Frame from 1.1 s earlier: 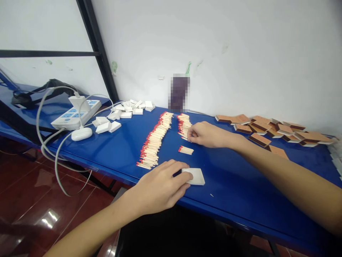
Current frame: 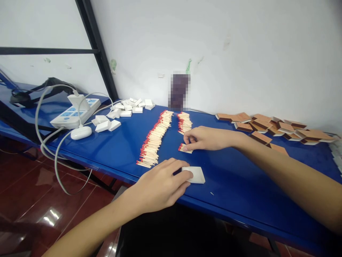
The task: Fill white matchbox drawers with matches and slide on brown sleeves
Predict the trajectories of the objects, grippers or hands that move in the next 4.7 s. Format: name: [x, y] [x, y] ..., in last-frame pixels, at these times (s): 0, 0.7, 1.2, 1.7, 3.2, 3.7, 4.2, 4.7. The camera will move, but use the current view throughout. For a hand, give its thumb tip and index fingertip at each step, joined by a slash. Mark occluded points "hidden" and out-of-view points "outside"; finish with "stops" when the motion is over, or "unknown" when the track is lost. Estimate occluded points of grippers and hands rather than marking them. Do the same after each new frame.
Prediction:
right hand: [181, 151]/[192, 148] [183, 149]/[192, 148] [184, 147]/[193, 147] [185, 145]/[192, 147] [184, 133]/[182, 134] [184, 134]/[180, 134] [183, 134]/[181, 135] [184, 135]/[185, 138]

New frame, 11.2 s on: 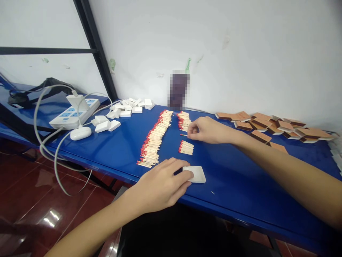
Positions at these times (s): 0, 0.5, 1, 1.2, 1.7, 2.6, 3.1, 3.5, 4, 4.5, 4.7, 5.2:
right hand: [190, 137]/[191, 140] [188, 133]/[185, 135] [189, 133]/[188, 137] [190, 135]/[190, 138] [187, 135]/[188, 136] [191, 131]/[187, 133] [191, 133]/[188, 135] [192, 136]/[190, 139] [191, 139]/[192, 143] [182, 138]/[190, 141] [182, 152]/[188, 141] [187, 152]/[189, 148]

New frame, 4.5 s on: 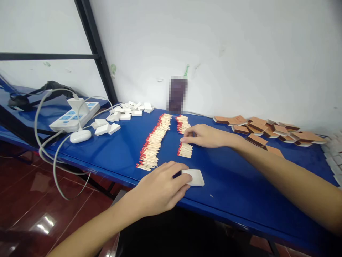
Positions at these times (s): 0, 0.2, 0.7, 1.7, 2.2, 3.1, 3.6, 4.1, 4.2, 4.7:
left hand: [187, 186]/[190, 184] [188, 186]/[190, 184] [187, 185]/[190, 184] [187, 185]/[194, 179] [185, 185]/[191, 181] [185, 185]/[192, 178] stops
right hand: [182, 142]/[189, 144] [181, 156]/[187, 144] [186, 156]/[188, 152] [188, 134]/[186, 132] [187, 136]/[187, 136] [187, 138]/[186, 138] [187, 138]/[185, 138] [186, 138]/[181, 137] [186, 138]/[181, 138] [187, 135]/[183, 136]

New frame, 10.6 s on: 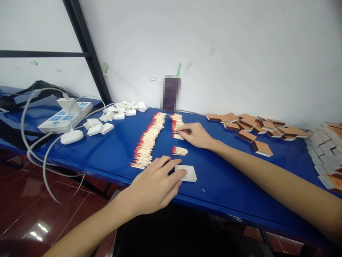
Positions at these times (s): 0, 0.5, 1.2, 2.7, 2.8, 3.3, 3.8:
right hand: [180, 132]/[176, 135] [179, 133]/[178, 135] [181, 133]/[181, 135] [177, 141]/[179, 137] [177, 141]/[179, 137] [178, 139]/[180, 137] [179, 138]/[180, 137]

